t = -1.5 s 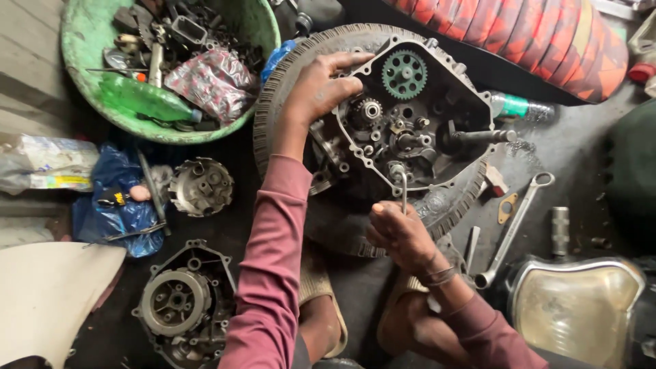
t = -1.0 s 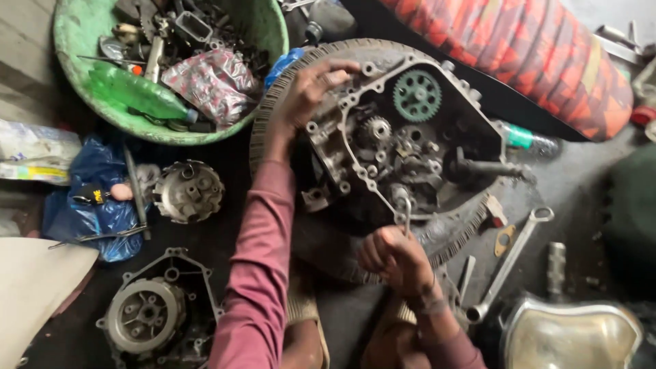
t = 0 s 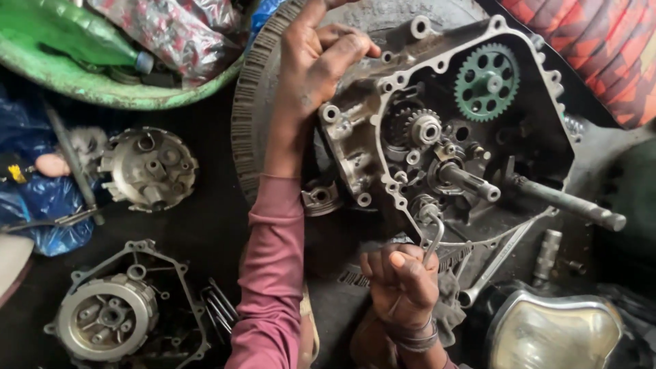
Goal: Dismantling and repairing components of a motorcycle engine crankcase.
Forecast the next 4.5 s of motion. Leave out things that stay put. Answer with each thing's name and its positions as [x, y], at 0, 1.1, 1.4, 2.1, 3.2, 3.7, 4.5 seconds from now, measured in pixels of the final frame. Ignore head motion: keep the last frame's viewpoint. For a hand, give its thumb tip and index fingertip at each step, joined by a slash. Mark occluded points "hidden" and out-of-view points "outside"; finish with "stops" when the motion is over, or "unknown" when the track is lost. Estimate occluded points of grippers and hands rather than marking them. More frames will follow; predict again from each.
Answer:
open engine crankcase with green gear: [451, 138] [440, 139] [437, 143] [433, 148] [420, 144] [424, 137] [423, 145]
L-shaped metal hex key: [434, 243] [437, 250] [442, 265] [447, 300] outside stops
left hand: [360, 40]/outside [347, 44]/[345, 6] [346, 48]/[345, 10] [341, 49]/[342, 19] [328, 45]/[325, 14] [334, 44]/[329, 14] [342, 45]/[338, 13]
right hand: [400, 258]/[410, 284] [421, 244]/[419, 291] [423, 258]/[407, 305] [417, 286]/[415, 307] [317, 286]/[382, 248] [445, 265]/[447, 284] [464, 290]/[419, 290]

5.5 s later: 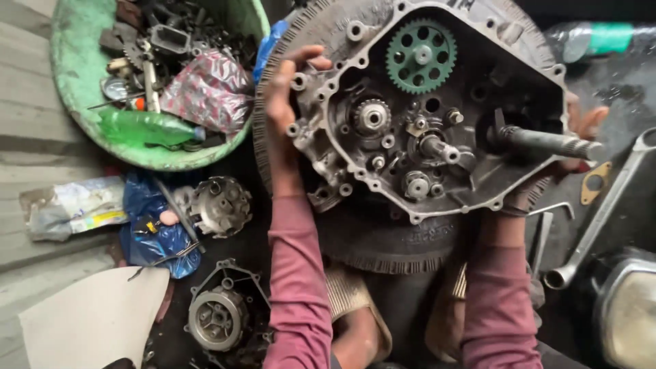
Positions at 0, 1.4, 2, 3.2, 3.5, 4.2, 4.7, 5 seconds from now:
open engine crankcase with green gear: [425, 115] [443, 111] [458, 123] [437, 126] [420, 131] [412, 116] stops
left hand: [285, 59]/[315, 44] [284, 51]/[326, 39] [325, 106]/[346, 67] [290, 86]/[296, 48] [300, 26]/[283, 2] [326, 62]/[317, 63] [323, 61]/[317, 69] [329, 66]/[319, 75]
right hand: [583, 125]/[542, 99] [597, 91]/[565, 95] [626, 41]/[561, 63] outside/[644, 26] [629, 26]/[635, 38] [537, 24]/[528, 56] [540, 30]/[522, 61] [542, 32]/[528, 69]

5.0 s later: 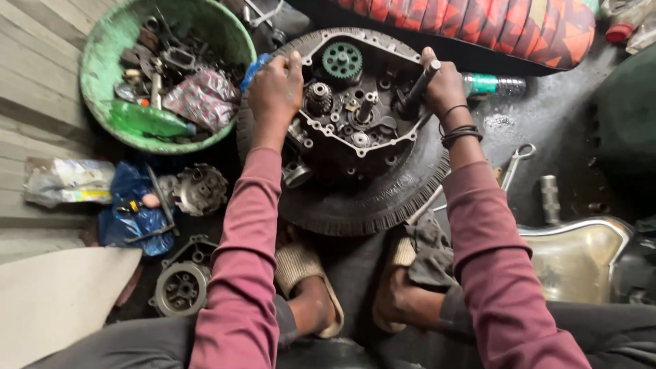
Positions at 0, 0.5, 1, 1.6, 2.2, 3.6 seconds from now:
open engine crankcase with green gear: [357, 103] [357, 106] [356, 97] [358, 95] [355, 98] [346, 94]
left hand: [297, 55]/[291, 69] [269, 62]/[279, 54] [261, 69]/[285, 60] [259, 64]/[283, 50] [270, 66]/[282, 56] [271, 69]/[268, 57]
right hand: [427, 49]/[429, 77] [452, 68]/[431, 72] [457, 70]/[437, 79] [455, 70]/[439, 81] [445, 78]/[437, 80] [408, 71]/[409, 81]

